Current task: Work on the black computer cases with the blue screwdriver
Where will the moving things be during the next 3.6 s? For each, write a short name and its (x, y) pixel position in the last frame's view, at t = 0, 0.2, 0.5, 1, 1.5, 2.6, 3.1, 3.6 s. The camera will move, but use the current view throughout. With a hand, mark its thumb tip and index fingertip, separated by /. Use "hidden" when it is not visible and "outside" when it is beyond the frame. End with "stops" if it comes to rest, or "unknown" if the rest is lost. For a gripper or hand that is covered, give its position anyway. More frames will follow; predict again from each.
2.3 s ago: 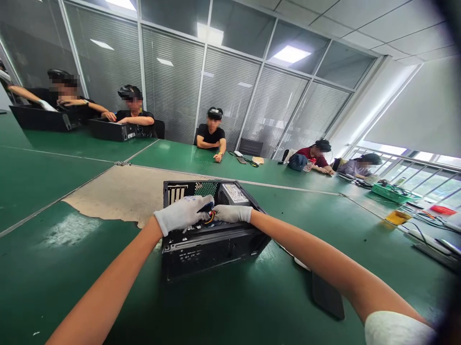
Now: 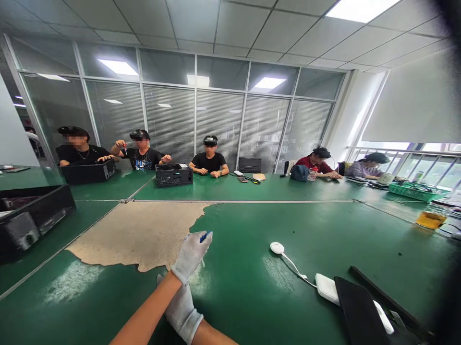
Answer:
left hand: (213, 232)/(204, 247) (208, 227)/(197, 240) (197, 218)/(187, 231) (176, 208)/(189, 204) (165, 206)/(170, 197) (174, 207)/(182, 199) (184, 227)/(187, 207) unknown

